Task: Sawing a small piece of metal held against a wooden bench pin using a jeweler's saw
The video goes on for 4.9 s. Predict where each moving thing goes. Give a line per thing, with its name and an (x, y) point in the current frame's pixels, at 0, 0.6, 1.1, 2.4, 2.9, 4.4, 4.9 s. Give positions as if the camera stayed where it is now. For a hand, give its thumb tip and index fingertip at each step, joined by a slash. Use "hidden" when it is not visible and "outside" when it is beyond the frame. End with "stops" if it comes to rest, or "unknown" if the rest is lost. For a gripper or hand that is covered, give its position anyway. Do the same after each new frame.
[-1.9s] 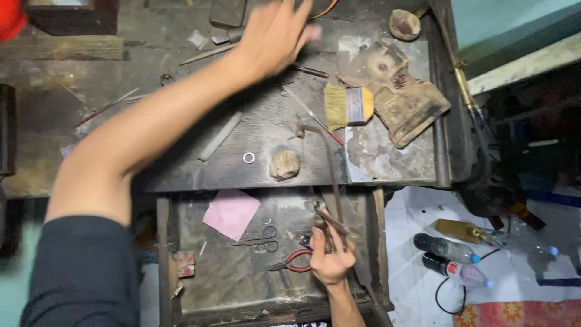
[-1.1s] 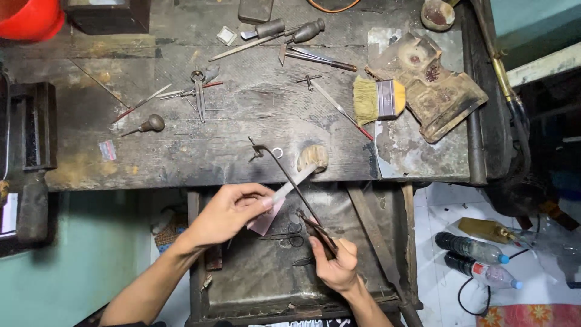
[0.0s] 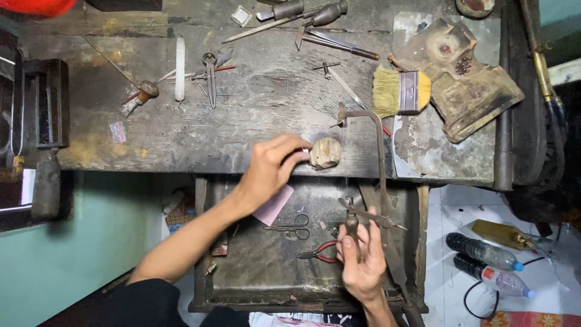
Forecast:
jeweler's saw: (382, 173) (334, 160) (330, 160) (334, 163) (335, 163) (337, 172) (335, 156)
left hand: (308, 155)/(310, 146) (308, 157)/(310, 148) (307, 156)/(310, 151) (307, 154)/(303, 159) stops
right hand: (345, 239)/(370, 211) (325, 215)/(330, 198) (320, 214)/(325, 197) (323, 222)/(326, 201) (324, 223)/(328, 203) (327, 229)/(331, 208) (326, 218)/(330, 199)

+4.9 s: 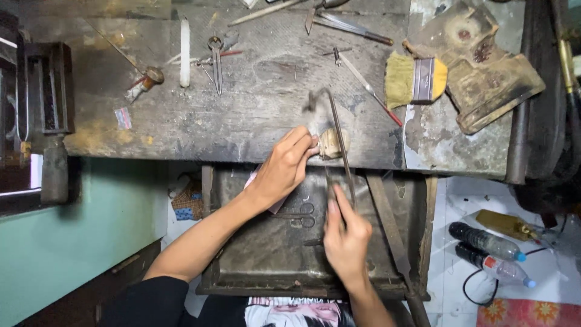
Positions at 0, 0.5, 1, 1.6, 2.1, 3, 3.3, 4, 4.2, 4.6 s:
jeweler's saw: (343, 150) (343, 163) (345, 160) (347, 172) (368, 161) (347, 159) (343, 158) (333, 152) (330, 150) (329, 163)
left hand: (313, 147)/(307, 155) (311, 146)/(308, 154) (313, 146)/(308, 154) (312, 145)/(308, 153) (314, 148)/(317, 141) (313, 144)/(315, 136) (311, 145)/(311, 143) (311, 144)/(305, 143) stops
right hand: (332, 212)/(336, 193) (331, 219)/(334, 199) (333, 219)/(338, 200) (332, 223)/(337, 205) (350, 222)/(358, 206) (339, 219)/(347, 203) (336, 216)/(342, 200) (329, 208)/(333, 192) (327, 204)/(331, 188) (326, 215)/(330, 202)

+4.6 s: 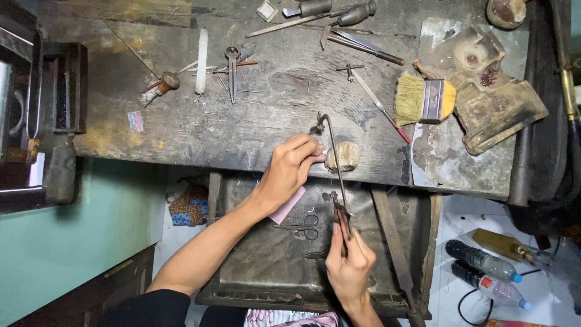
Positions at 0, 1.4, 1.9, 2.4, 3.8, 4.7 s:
jeweler's saw: (340, 174) (341, 174) (349, 161) (342, 158) (345, 156) (350, 173)
right hand: (335, 226)/(339, 214) (335, 225)/(339, 208) (340, 221)/(346, 204) (337, 214)/(341, 197) (330, 215)/(337, 196) (334, 229)/(341, 209)

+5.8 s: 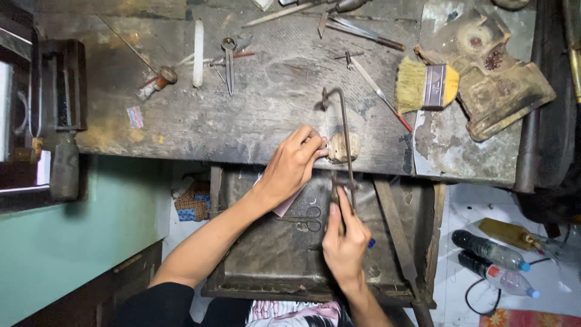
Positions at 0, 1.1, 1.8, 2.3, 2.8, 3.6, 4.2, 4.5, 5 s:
jeweler's saw: (348, 152) (349, 173) (351, 169) (347, 170) (378, 168) (366, 165) stops
small silver ring: (326, 145) (325, 144) (326, 145) (327, 145) (326, 145) (316, 138) stops
left hand: (325, 147)/(318, 148) (325, 148)/(319, 148) (325, 148)/(320, 148) (321, 147)/(320, 147) (324, 148)/(321, 146) (316, 144)/(314, 134) (316, 143)/(313, 137) stops
right hand: (334, 210)/(340, 192) (334, 224)/(341, 206) (336, 221)/(343, 204) (334, 222)/(340, 204) (348, 223)/(355, 210) (348, 213)/(358, 198) stops

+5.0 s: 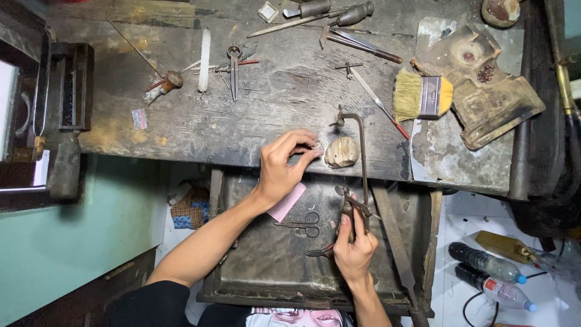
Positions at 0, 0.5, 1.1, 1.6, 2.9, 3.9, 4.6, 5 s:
jeweler's saw: (365, 173) (364, 172) (365, 172) (366, 171) (366, 171) (365, 172) (380, 178) (381, 178)
left hand: (320, 150)/(314, 146) (322, 152)/(319, 147) (318, 148)/(315, 145) (319, 148)/(316, 140) (321, 153)/(318, 139) (321, 155)/(319, 143) (267, 146)/(272, 121) (218, 81)/(201, 73)
right hand: (344, 219)/(354, 203) (344, 218)/(354, 202) (344, 219)/(355, 203) (345, 218)/(354, 201) (343, 218)/(354, 201) (344, 218)/(354, 200) (352, 226)/(361, 216) (352, 226)/(362, 217)

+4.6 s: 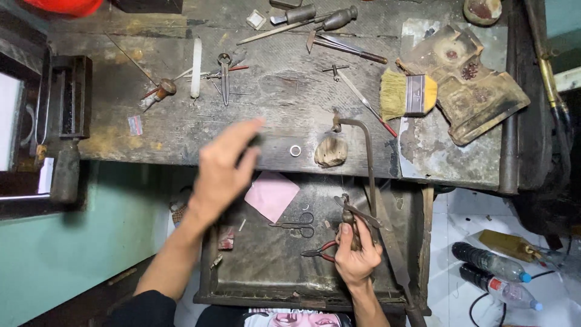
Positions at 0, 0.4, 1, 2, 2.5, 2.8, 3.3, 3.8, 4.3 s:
jeweler's saw: (371, 177) (372, 177) (332, 188) (375, 179) (338, 161) (327, 158) stops
white wax candle stick: (196, 68) (199, 69) (313, 191) (206, 104) stops
small silver ring: (295, 151) (295, 151) (295, 151) (302, 151) (315, 144) stops
left hand: (257, 148)/(261, 123) (211, 88)/(195, 81) (293, 210)/(302, 203) (303, 156)/(306, 145) (317, 148)/(310, 149) (316, 146)/(312, 143) (315, 146)/(311, 147) stops
right hand: (345, 225)/(354, 215) (345, 226)/(355, 217) (324, 236)/(334, 225) (342, 232)/(360, 213) (336, 216)/(336, 208) (330, 209)/(334, 196) stops

